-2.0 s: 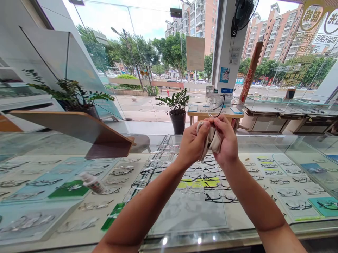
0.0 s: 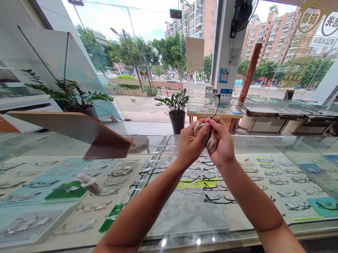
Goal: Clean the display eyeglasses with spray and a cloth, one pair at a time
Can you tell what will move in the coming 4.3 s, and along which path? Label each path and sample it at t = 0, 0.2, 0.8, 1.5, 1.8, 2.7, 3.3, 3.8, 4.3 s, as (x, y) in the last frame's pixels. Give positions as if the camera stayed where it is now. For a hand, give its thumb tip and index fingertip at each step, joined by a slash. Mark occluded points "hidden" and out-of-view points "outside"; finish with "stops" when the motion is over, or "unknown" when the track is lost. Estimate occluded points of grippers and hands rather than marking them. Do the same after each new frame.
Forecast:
black half-rim eyeglasses: (211, 132) (212, 131) (214, 131) (214, 131) (214, 131) (206, 127) (203, 127) stops
beige cleaning cloth: (205, 136) (206, 136) (208, 138) (208, 138) (208, 137) (192, 129) (192, 126) stops
left hand: (211, 123)/(211, 124) (210, 121)/(213, 124) (214, 125)/(209, 136) (217, 127)/(215, 128) (213, 122)/(210, 135) (188, 106)/(195, 121) (195, 118)/(198, 124) (197, 115)/(196, 125) (198, 118)/(197, 122)
right hand: (210, 120)/(213, 122) (212, 120)/(214, 122) (216, 118)/(216, 121) (213, 121)/(213, 125) (213, 119)/(215, 123) (207, 124)/(208, 128) (205, 126)/(205, 130) stops

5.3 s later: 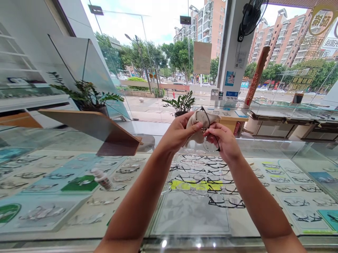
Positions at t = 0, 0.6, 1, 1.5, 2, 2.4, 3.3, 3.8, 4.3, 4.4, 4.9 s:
black half-rim eyeglasses: (208, 129) (205, 130) (205, 130) (205, 131) (202, 131) (205, 130) (205, 129) (203, 132) (207, 130) (208, 130) (199, 131)
left hand: (207, 124)/(205, 121) (199, 109)/(197, 125) (206, 125)/(201, 122) (201, 116)/(198, 124) (205, 114)/(197, 124) (203, 112)/(202, 122) (211, 123)/(204, 122) (206, 115)/(199, 123) (202, 115)/(201, 124) (206, 121)/(204, 121) (196, 107)/(194, 123)
right hand: (208, 130)/(210, 131) (204, 132)/(205, 134) (204, 131)/(205, 133) (205, 131)/(204, 133) (200, 134)/(199, 136) (205, 130)/(204, 132) (204, 132)/(205, 132) (199, 134)/(199, 134) (206, 130)/(205, 132) (207, 129)/(206, 132) (194, 134)/(195, 136)

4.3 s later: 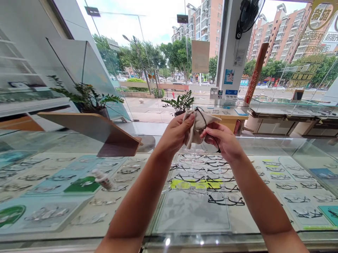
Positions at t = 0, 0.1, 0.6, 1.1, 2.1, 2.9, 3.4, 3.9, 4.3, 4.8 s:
black half-rim eyeglasses: (205, 129) (205, 128) (197, 130) (216, 123) (212, 129) (211, 119) (207, 106) (208, 108) (211, 106) (211, 105)
beige cleaning cloth: (196, 126) (196, 126) (191, 125) (189, 123) (183, 125) (163, 120) (162, 118) (164, 118) stops
left hand: (199, 114)/(199, 123) (203, 120)/(202, 120) (193, 106)/(192, 122) (178, 100)/(188, 105) (208, 141)/(203, 108) (195, 129)/(175, 98) (196, 120)/(175, 98) (197, 119)/(179, 100) (198, 119)/(182, 100) (198, 117)/(182, 101)
right hand: (204, 129)/(203, 131) (204, 128)/(204, 130) (192, 133)/(193, 135) (218, 120)/(218, 126) (216, 130)/(219, 136) (257, 101)/(250, 115) (228, 123)/(243, 101) (225, 124)/(237, 102) (227, 121)/(241, 100) (230, 117)/(239, 100)

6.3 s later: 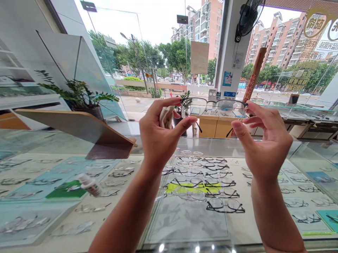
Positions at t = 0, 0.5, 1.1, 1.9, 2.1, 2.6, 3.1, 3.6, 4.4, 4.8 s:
black half-rim eyeglasses: (213, 107) (213, 108) (210, 106) (209, 109) (206, 109) (205, 109) (207, 105) stops
beige cleaning cloth: (166, 117) (168, 118) (165, 118) (176, 118) (176, 118) (176, 118) (171, 121) (170, 123) (169, 123) (171, 119)
left hand: (198, 118)/(184, 101) (197, 119)/(183, 103) (199, 121)/(179, 99) (200, 121)/(182, 96) (200, 119)/(184, 97) (199, 120)/(181, 97) (202, 121)/(174, 99) (203, 121)/(173, 99) (203, 122)/(173, 99) (200, 118)/(174, 96)
right hand: (233, 121)/(244, 103) (232, 120)/(240, 105) (227, 120)/(236, 102) (221, 128)/(239, 104) (218, 130)/(235, 108) (217, 131)/(236, 109) (226, 123)/(239, 101) (227, 123)/(233, 103) (228, 120)/(231, 105) (233, 125)/(238, 101)

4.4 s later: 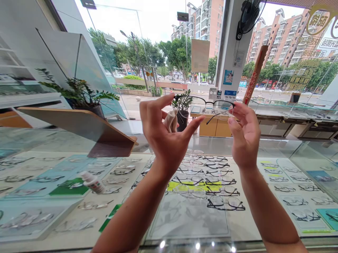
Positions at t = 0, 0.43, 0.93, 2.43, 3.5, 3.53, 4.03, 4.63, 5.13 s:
black half-rim eyeglasses: (208, 105) (207, 103) (205, 106) (211, 110) (212, 112) (212, 112) (211, 111) (216, 123) (210, 128)
beige cleaning cloth: (171, 121) (172, 117) (175, 119) (182, 124) (177, 124) (177, 124) (178, 124) (191, 147) (192, 150)
left hand: (205, 121)/(174, 97) (202, 117)/(175, 94) (197, 115)/(174, 91) (206, 124)/(183, 100) (206, 123)/(180, 101) (206, 122)/(180, 101) (200, 117)/(181, 99) (208, 118)/(207, 126) (210, 121)/(210, 130)
right hand: (230, 119)/(232, 103) (235, 124)/(240, 100) (231, 127)/(237, 102) (244, 114)/(244, 111) (241, 112)/(239, 110) (241, 112)/(238, 110) (241, 113)/(240, 110) (213, 134)/(211, 115) (211, 134)/(211, 121)

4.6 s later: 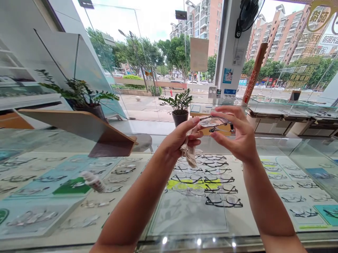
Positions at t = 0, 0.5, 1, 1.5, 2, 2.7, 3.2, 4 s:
black half-rim eyeglasses: (212, 123) (207, 127) (213, 113) (210, 137) (214, 150) (215, 152) stops
beige cleaning cloth: (189, 146) (189, 150) (187, 146) (170, 126) (169, 129) (169, 129) (166, 132) (149, 144)
left hand: (204, 118)/(204, 125) (207, 121)/(207, 130) (208, 118)/(204, 129) (185, 129)/(176, 134) (173, 138)/(171, 140) (171, 139)/(169, 141) (171, 141)/(170, 143) (161, 143)/(154, 147)
right hand: (210, 133)/(208, 115) (208, 133)/(207, 121) (211, 129)/(214, 123) (213, 142)/(214, 143) (217, 153)/(216, 154) (215, 147)/(215, 149) (211, 140)/(209, 141) (228, 148)/(227, 148)

